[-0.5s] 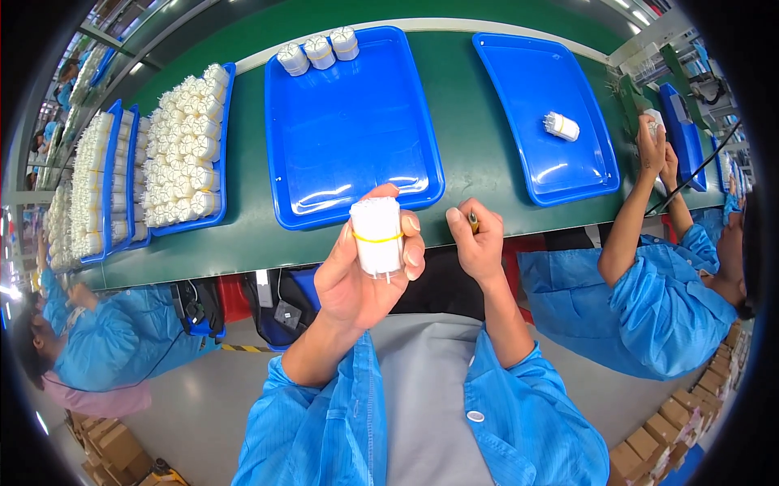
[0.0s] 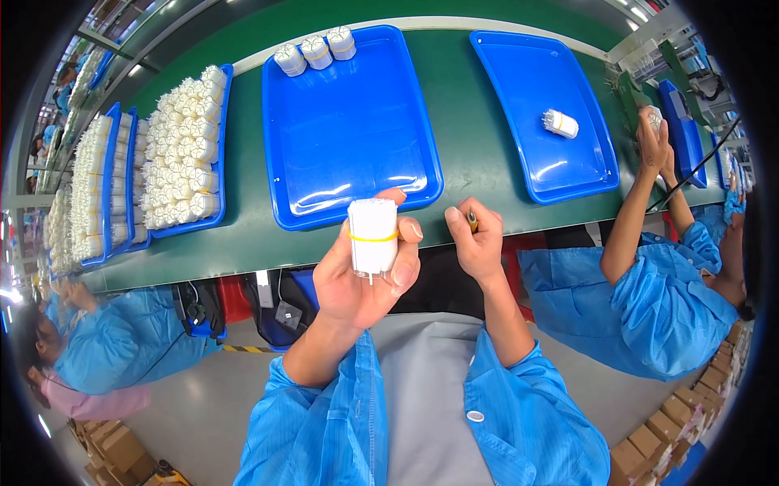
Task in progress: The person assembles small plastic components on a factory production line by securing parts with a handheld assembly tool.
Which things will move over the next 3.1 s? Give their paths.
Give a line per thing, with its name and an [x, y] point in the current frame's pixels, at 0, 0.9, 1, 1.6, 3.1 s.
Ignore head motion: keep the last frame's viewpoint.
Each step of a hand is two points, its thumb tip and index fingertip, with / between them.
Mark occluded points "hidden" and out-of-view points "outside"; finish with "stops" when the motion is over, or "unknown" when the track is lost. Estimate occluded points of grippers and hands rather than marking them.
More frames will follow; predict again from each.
banded bundle of white plastic parts: [372, 236] [274, 71] [274, 71] [296, 67] [296, 67]
banded bundle of white plastic parts: [561, 123] [561, 123] [561, 123] [560, 126] [484, 212]
small yellow-handled hand tool: [472, 221] [461, 220] [458, 221] [446, 218] hidden
left hand: [341, 217]/[398, 187] [290, 77]/[269, 64] [287, 80]/[265, 64] [553, 137]/[560, 109] [500, 245]/[483, 180]
right hand: [447, 208]/[461, 227] [442, 211]/[454, 227] [440, 211]/[451, 226] [431, 212]/[443, 224] [434, 219]/[444, 223]

